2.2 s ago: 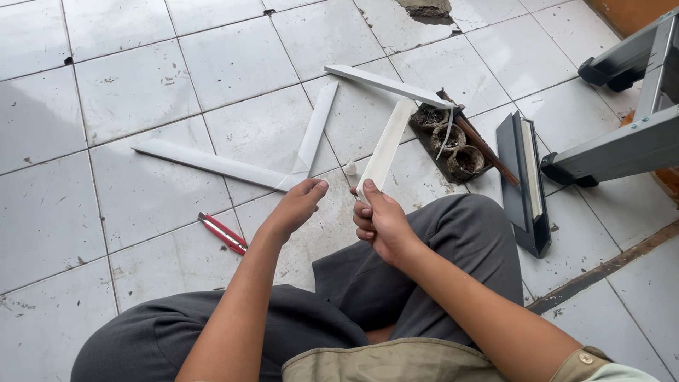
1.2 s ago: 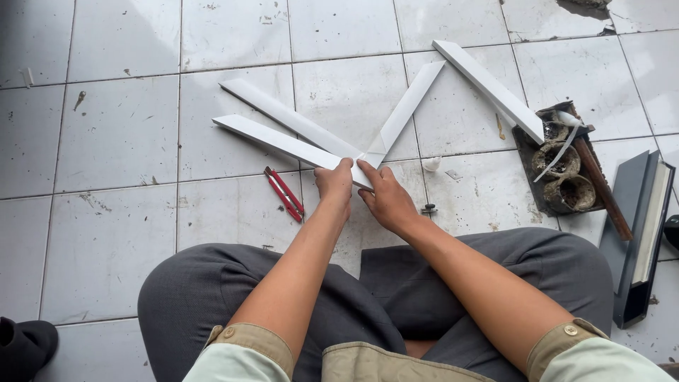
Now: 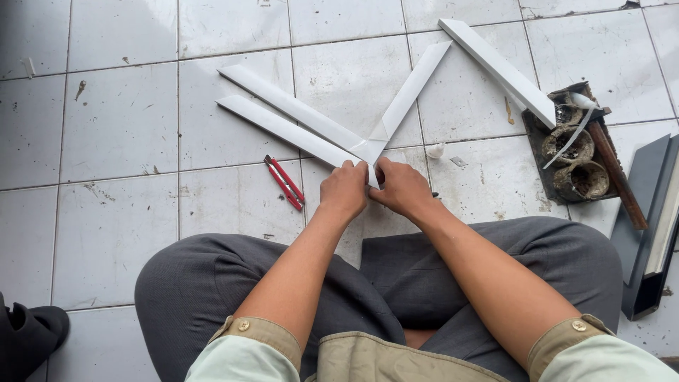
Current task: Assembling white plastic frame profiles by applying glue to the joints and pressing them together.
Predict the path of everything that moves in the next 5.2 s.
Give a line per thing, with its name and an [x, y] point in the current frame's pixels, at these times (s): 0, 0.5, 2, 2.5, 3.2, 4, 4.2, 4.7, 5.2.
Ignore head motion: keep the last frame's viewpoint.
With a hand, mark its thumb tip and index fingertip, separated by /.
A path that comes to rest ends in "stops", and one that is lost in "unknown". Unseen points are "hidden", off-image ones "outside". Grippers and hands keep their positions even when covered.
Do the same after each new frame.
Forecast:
left hand: [356, 186]/[363, 184] [372, 189]/[374, 175] [373, 173]/[374, 173] [378, 177]/[378, 173] [382, 182]/[379, 176] [362, 161]/[359, 165] [352, 159]/[349, 162] [340, 156]/[334, 159] [336, 157]/[330, 160]
right hand: [371, 191]/[383, 183] [388, 172]/[372, 169] [377, 163]/[373, 164] [378, 163]/[373, 169] [380, 164]/[374, 168] [379, 163]/[373, 167] [375, 171]/[369, 172] [372, 180]/[368, 175] [373, 183]/[368, 177]

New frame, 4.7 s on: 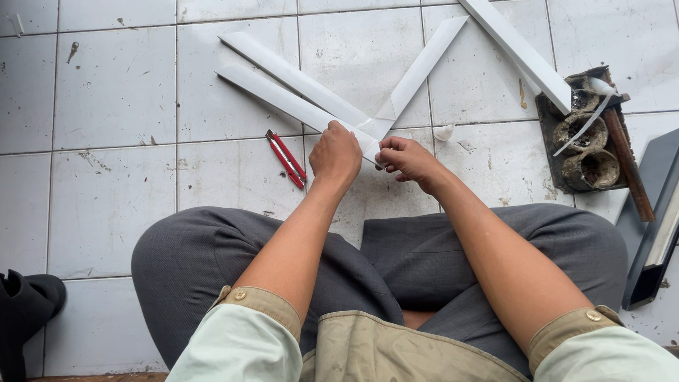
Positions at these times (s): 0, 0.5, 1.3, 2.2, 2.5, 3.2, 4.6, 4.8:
short white mitered plastic profile: [513, 45] [513, 45] [513, 45] [523, 41] [516, 50] [533, 22] [361, 53] [358, 44]
left hand: [346, 133]/[340, 137] [342, 135]/[335, 138] [333, 117]/[325, 122] [390, 135]/[387, 132] [399, 139]/[396, 136] [394, 124]/[392, 122] [377, 121]/[370, 85] [376, 117]/[369, 81]
right hand: [379, 160]/[374, 154] [379, 163]/[374, 157] [374, 175]/[373, 162] [599, 92]/[611, 83] [545, 113]/[577, 93] [576, 58]/[576, 63] [380, 155]/[376, 139] [383, 155]/[381, 134]

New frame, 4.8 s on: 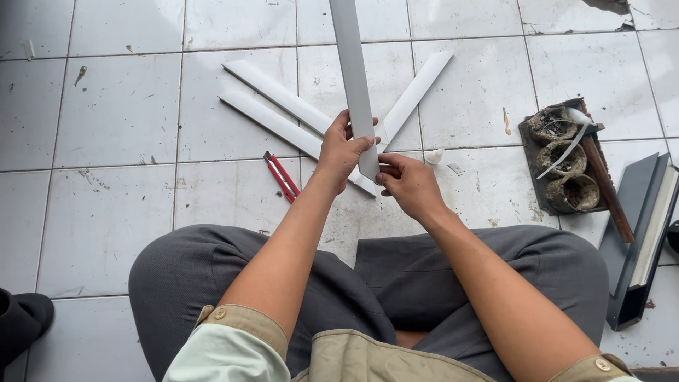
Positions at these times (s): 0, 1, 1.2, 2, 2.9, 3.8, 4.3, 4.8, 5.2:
short white mitered plastic profile: [353, 74] [357, 89] [353, 90] [356, 94] [355, 93] [348, 104] [358, 115] [359, 120] [362, 120]
left hand: [370, 140]/[364, 108] [367, 141]/[359, 107] [368, 141]/[358, 109] [369, 145]/[359, 114] [369, 146]/[358, 115] [371, 147]/[358, 126] [381, 154]/[371, 133] [380, 151]/[368, 135] [371, 133]/[370, 129]

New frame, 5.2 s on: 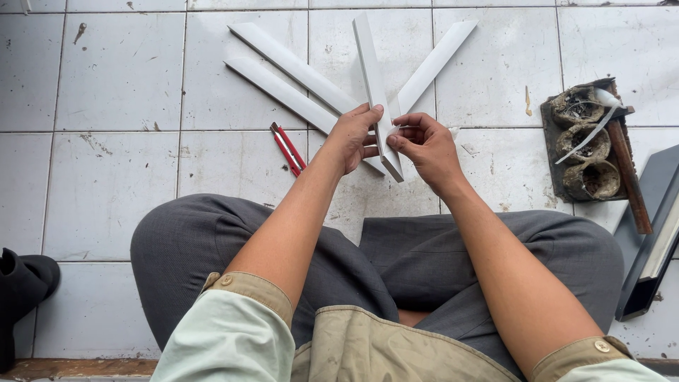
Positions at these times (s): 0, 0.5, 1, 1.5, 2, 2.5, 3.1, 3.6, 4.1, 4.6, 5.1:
short white mitered plastic profile: [376, 93] [379, 94] [375, 84] [396, 81] [401, 71] [409, 70] [407, 67] [407, 67] [402, 67] [405, 67] [396, 67]
left hand: [385, 107]/[384, 104] [387, 108]/[386, 105] [383, 98]/[381, 94] [403, 124]/[392, 111] [392, 138]/[394, 106] [399, 121]/[393, 95] [397, 142]/[389, 126] [391, 140]/[384, 125] [391, 141]/[379, 125] [389, 143]/[376, 125] [389, 146]/[373, 131]
right hand: [387, 139]/[396, 123] [390, 133]/[397, 120] [397, 123]/[388, 136] [403, 122]/[398, 133] [396, 128]/[397, 127] [409, 129]/[403, 123] [410, 131]/[404, 121] [410, 132]/[404, 121] [408, 131]/[403, 120] [410, 131]/[404, 121] [405, 132]/[400, 121]

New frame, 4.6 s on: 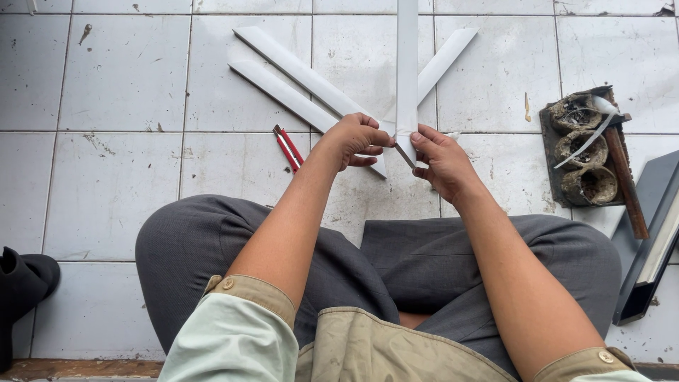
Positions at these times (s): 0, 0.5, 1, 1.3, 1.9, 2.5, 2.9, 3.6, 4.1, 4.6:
short white mitered plastic profile: [407, 72] [398, 71] [402, 71] [404, 70] [396, 69] [392, 69] [402, 68] [394, 70] [397, 70] [441, 101]
left hand: [391, 146]/[378, 128] [391, 149]/[374, 134] [387, 149]/[372, 133] [386, 147]/[371, 132] [389, 150]/[371, 137] [382, 152]/[368, 135] [393, 141]/[373, 134] [383, 144]/[370, 132] [379, 132]/[368, 125] [371, 129]/[367, 121]
right hand: [411, 135]/[405, 124] [406, 136]/[401, 124] [404, 136]/[400, 124] [408, 136]/[405, 123] [405, 137]/[403, 124] [403, 138]/[400, 125] [409, 136]/[406, 124] [405, 138]/[402, 125] [407, 137]/[404, 126] [415, 148]/[417, 148]

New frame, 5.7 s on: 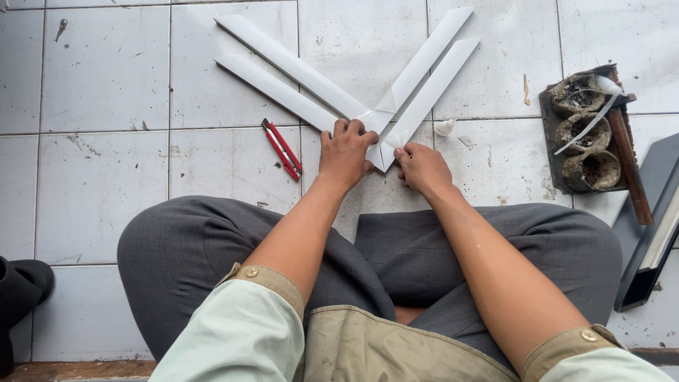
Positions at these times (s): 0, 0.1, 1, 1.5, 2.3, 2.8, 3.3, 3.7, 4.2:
right hand: [399, 150]/[398, 165] [398, 152]/[399, 166] [402, 183]/[400, 171] [398, 150]/[397, 167] [394, 146]/[396, 165] stops

